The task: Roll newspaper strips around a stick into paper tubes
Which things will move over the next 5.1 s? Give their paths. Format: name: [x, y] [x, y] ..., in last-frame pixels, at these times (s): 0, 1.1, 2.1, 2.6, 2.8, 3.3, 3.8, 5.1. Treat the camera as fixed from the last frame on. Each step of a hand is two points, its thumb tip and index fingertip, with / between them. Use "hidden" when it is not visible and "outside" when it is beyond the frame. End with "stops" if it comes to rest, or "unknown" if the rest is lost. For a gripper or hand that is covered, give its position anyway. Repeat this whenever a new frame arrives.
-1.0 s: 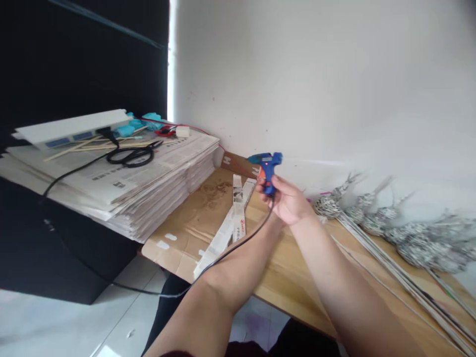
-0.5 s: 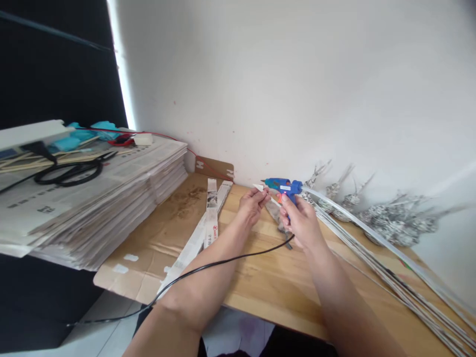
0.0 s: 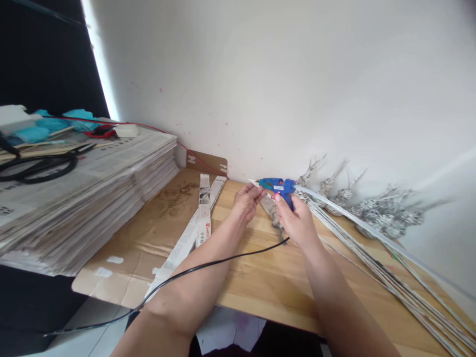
blue hot glue gun: [280, 187] [280, 189] [280, 190] [264, 187] [214, 183] [168, 206] stops
rolled newspaper tube: [335, 252] [337, 254] [337, 253] [328, 249] [324, 248] [317, 245] [325, 249] [347, 253]
right hand: [277, 197]/[274, 198] [276, 198]/[275, 199] [275, 199]/[274, 198] [264, 193]/[262, 200] [215, 189]/[212, 192] [167, 223]/[176, 202] [256, 190]/[256, 187] [284, 204]/[280, 205]

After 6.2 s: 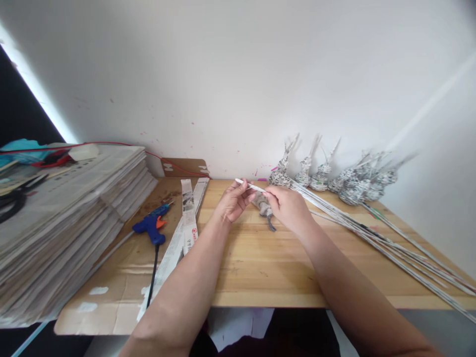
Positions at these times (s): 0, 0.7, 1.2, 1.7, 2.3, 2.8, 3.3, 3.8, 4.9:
rolled newspaper tube: [329, 219] [332, 216] [332, 215] [329, 219] [371, 233] [413, 244] [391, 243] hidden hidden
left hand: [248, 182]/[247, 182] [217, 175]/[223, 172] [229, 172]/[226, 167] [245, 180]/[245, 184] [229, 178]/[228, 178] [229, 174]/[231, 187] [227, 174]/[230, 185] [235, 177]/[233, 187] [71, 297]/[72, 314]
right hand: [267, 193]/[264, 197] [276, 191]/[275, 195] [279, 191]/[274, 190] [268, 195]/[262, 194] [282, 198]/[280, 197] [328, 197]/[322, 197] [301, 187]/[299, 182] [251, 209]/[250, 209] [253, 209]/[249, 206]

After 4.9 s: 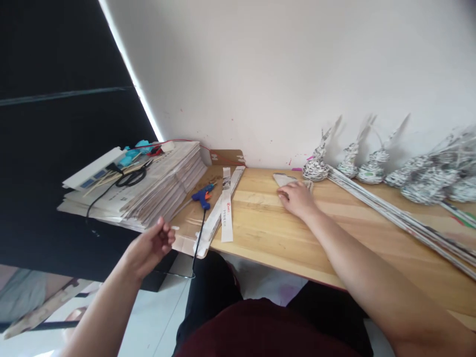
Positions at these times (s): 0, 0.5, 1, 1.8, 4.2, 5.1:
newspaper strip: [227, 203] [227, 203] [227, 203] [227, 203] [227, 203] [229, 214]
right hand: [281, 194]/[278, 192] [281, 196]/[278, 193] [280, 197]/[277, 193] [279, 196]/[277, 193] [275, 197]/[273, 196] [274, 198]/[271, 198]

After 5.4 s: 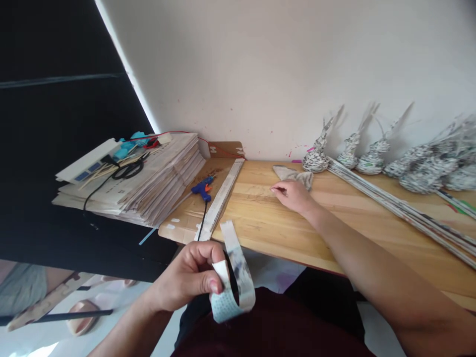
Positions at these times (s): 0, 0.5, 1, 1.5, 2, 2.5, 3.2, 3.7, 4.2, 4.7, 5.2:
newspaper strip: [242, 283] [261, 238] [260, 232] [261, 233] [261, 234] [261, 234] [261, 234] [269, 237] [277, 232] stops
left hand: [226, 285]/[221, 283] [265, 205]/[261, 197] [268, 193]/[265, 184] [267, 195]/[265, 187] [267, 196]/[265, 188] [267, 197]/[264, 189] [267, 198]/[265, 189] [270, 211]/[270, 204] [270, 277]/[281, 275] [252, 235]/[258, 228] [220, 200]/[223, 190]
right hand: [274, 190]/[271, 191] [265, 194]/[265, 199] [272, 186]/[267, 189] [270, 190]/[268, 193] [270, 190]/[269, 195] [269, 190]/[268, 195] [269, 190]/[270, 194] [270, 188]/[271, 192] [272, 185]/[275, 189] stops

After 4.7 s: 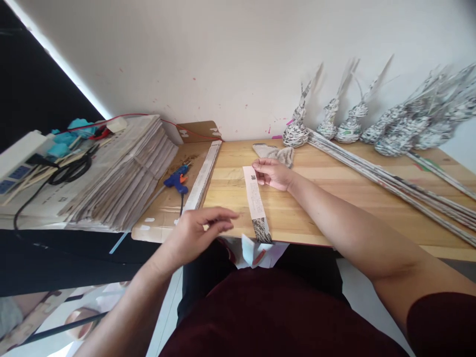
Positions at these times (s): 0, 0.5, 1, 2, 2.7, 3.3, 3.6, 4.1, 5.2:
newspaper strip: [258, 215] [257, 215] [256, 218] [255, 217] [255, 220] [254, 220] [253, 222] [254, 221] [256, 230]
left hand: [231, 226]/[238, 217] [191, 193]/[193, 180] [213, 174]/[217, 166] [224, 186]/[222, 163] [225, 168]/[223, 170] [194, 161]/[194, 163] [115, 196]/[117, 193] [8, 288]/[19, 279] [275, 165]/[271, 151]
right hand: [251, 166]/[256, 170] [251, 168]/[255, 172] [251, 169]/[254, 173] [256, 168]/[258, 171] [255, 171]/[256, 173] [253, 171]/[256, 175] [250, 173]/[251, 176] [251, 174]/[248, 177] [259, 189]/[257, 191]

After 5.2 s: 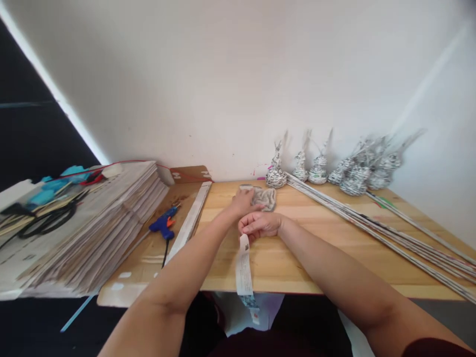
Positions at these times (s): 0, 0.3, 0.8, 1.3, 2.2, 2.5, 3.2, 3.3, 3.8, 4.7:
newspaper strip: [244, 279] [245, 272] [245, 264] [245, 263] [244, 265] [244, 264] [250, 244] stops
grey cloth rag: [261, 197] [262, 196] [255, 194] [255, 194] [258, 197] [260, 192] [243, 188] [243, 188] [254, 191] [256, 191]
left hand: [260, 205]/[256, 192] [257, 198]/[259, 196] [255, 198]/[253, 198] [246, 193]/[247, 195] [251, 197]/[250, 197] [256, 193]/[250, 193] [246, 194]/[252, 201] [251, 201]/[252, 202] [251, 202]/[252, 199] [238, 191]/[252, 196]
right hand: [245, 232]/[244, 234] [245, 231]/[243, 233] [244, 223]/[243, 225] [244, 222]/[243, 225] [243, 223]/[243, 226] [243, 221]/[243, 224] [252, 190]/[254, 193] [252, 191]/[253, 194] [259, 191]/[261, 196] [259, 188]/[262, 196]

